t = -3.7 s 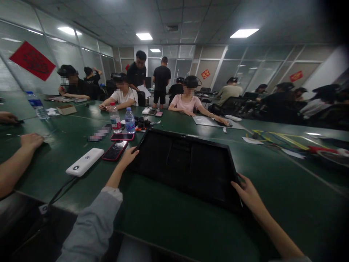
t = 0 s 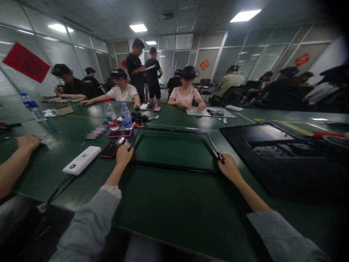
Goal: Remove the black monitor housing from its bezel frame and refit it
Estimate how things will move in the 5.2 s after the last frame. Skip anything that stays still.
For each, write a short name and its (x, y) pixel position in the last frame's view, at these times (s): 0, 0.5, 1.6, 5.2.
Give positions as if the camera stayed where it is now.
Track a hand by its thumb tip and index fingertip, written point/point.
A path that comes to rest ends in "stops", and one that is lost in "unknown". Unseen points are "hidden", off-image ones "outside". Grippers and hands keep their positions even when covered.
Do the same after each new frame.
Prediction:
black monitor bezel frame: (174, 149) (172, 150) (173, 149) (182, 104)
left hand: (132, 148)/(131, 146) (132, 149)/(130, 147) (134, 149)/(132, 145) (141, 142)/(137, 141)

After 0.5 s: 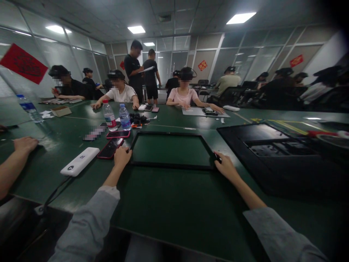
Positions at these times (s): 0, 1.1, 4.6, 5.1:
black monitor bezel frame: (171, 150) (171, 149) (179, 105) (180, 133)
left hand: (131, 150)/(129, 148) (133, 150)/(131, 146) (139, 142)/(135, 142) (149, 152)/(145, 148)

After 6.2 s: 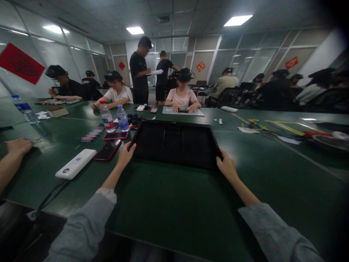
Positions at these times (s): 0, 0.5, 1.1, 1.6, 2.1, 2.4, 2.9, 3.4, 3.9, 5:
black monitor housing panel: (174, 143) (167, 146) stops
black monitor bezel frame: (174, 143) (166, 146) (169, 146) stops
left hand: (135, 144)/(131, 142) (126, 148)/(123, 150) (128, 148)/(127, 147) (128, 149)/(127, 148) (129, 149)/(127, 147) (129, 148)/(128, 147) (130, 148)/(128, 147) (130, 149)/(127, 147) (130, 149)/(127, 147) (139, 148)/(135, 137)
right hand: (217, 155)/(218, 147) (211, 154)/(211, 146) (215, 155)/(214, 147) (215, 156)/(214, 147) (215, 156)/(214, 147) (215, 156)/(214, 147) (215, 157)/(214, 148) (215, 156)/(214, 147) (215, 157)/(215, 147) (204, 155)/(209, 142)

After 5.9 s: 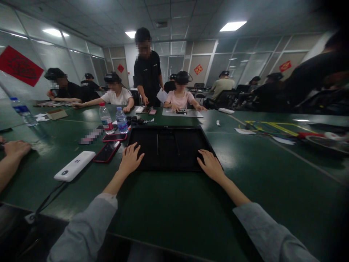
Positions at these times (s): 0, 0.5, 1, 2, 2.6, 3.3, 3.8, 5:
black monitor housing panel: (167, 148) (168, 148) (168, 148) (168, 148) (168, 148) (168, 148) (167, 148) (173, 155)
black monitor bezel frame: (167, 148) (168, 149) (168, 149) (168, 148) (168, 148) (168, 148) (167, 148) (173, 156)
left hand: (143, 154)/(141, 146) (143, 154)/(141, 147) (141, 154)/(141, 148) (130, 149)/(126, 144) (129, 149)/(129, 147) (130, 149)/(129, 147) (130, 149)/(129, 146) (132, 148)/(128, 151)
right hand: (199, 158)/(197, 151) (199, 158)/(198, 152) (199, 158)/(198, 152) (200, 158)/(198, 152) (200, 158)/(198, 152) (200, 158)/(198, 152) (211, 154)/(213, 147) (215, 156)/(214, 152)

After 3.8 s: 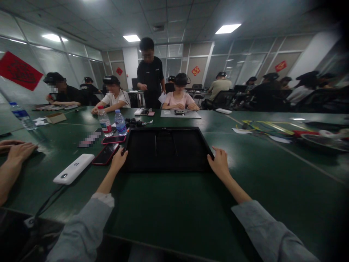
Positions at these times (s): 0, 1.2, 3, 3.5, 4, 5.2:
black monitor housing panel: (165, 149) (171, 156) hidden hidden (284, 156) (284, 156)
black monitor bezel frame: (165, 149) (171, 157) hidden hidden (298, 122) (170, 154)

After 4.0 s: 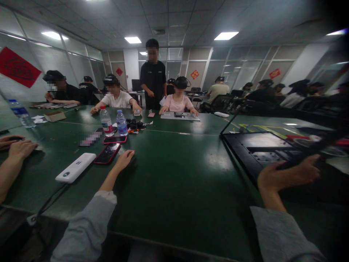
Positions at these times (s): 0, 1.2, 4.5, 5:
black monitor housing panel: (278, 156) (278, 156) (206, 147) (166, 149)
black monitor bezel frame: (292, 127) (170, 155) (182, 141) (169, 138)
left hand: (134, 152)/(135, 152) (130, 153)/(130, 153) (142, 158)/(139, 154) (142, 157)/(138, 154)
right hand: (274, 163)/(314, 158) (212, 163)/(212, 154) (226, 164)/(235, 153) (225, 148)/(217, 148)

